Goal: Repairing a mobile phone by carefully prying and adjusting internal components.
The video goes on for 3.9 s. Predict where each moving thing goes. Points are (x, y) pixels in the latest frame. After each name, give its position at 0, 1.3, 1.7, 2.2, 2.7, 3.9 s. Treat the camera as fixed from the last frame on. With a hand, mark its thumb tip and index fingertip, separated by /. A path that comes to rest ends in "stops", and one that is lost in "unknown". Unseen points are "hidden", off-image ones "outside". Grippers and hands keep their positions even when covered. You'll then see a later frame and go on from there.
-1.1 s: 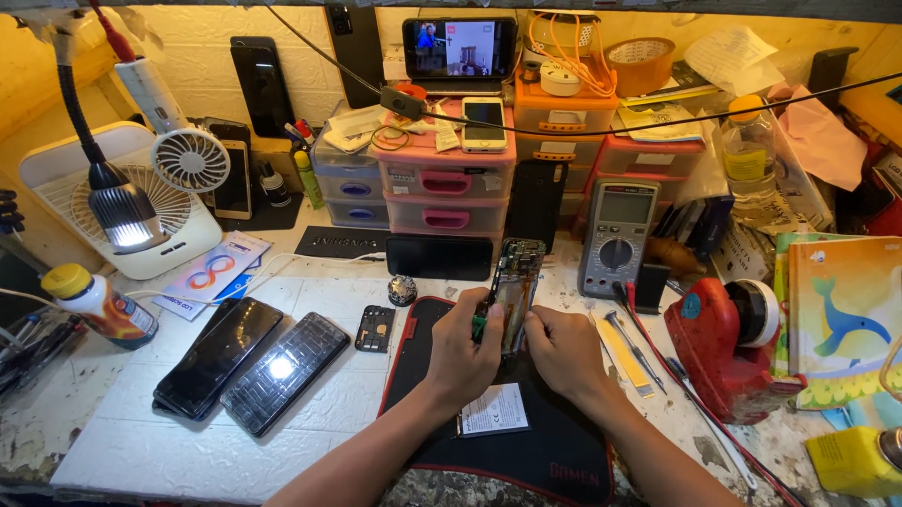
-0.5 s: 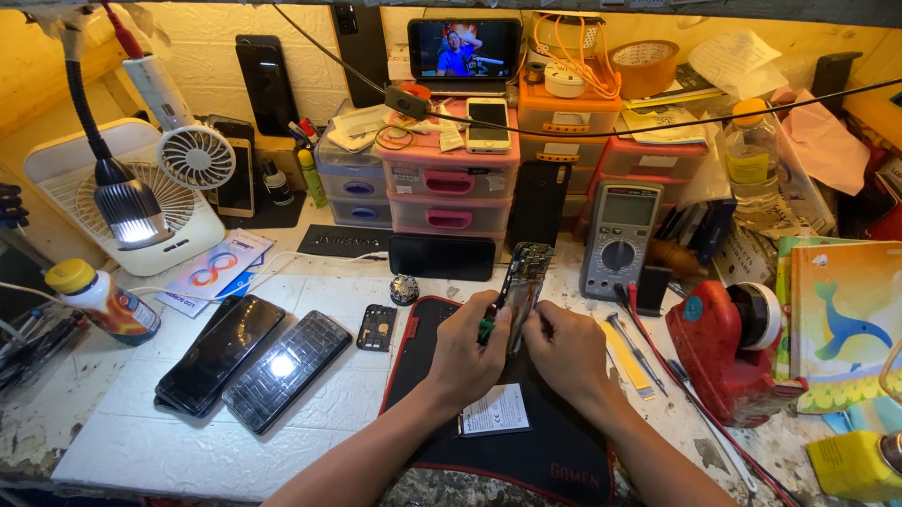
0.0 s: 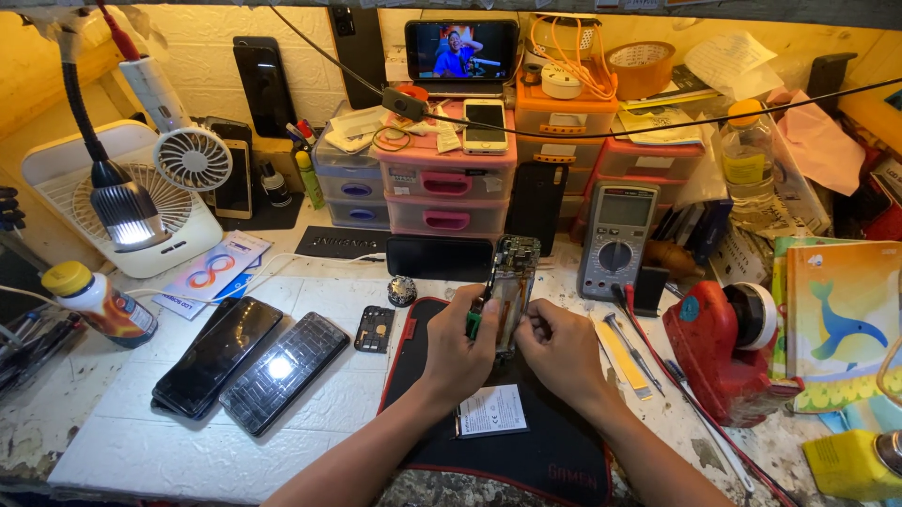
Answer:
right hand: (520, 324)/(521, 328) (536, 303)/(533, 332) (539, 300)/(535, 329) (539, 300)/(536, 334) (547, 299)/(541, 335) (540, 309)/(533, 333)

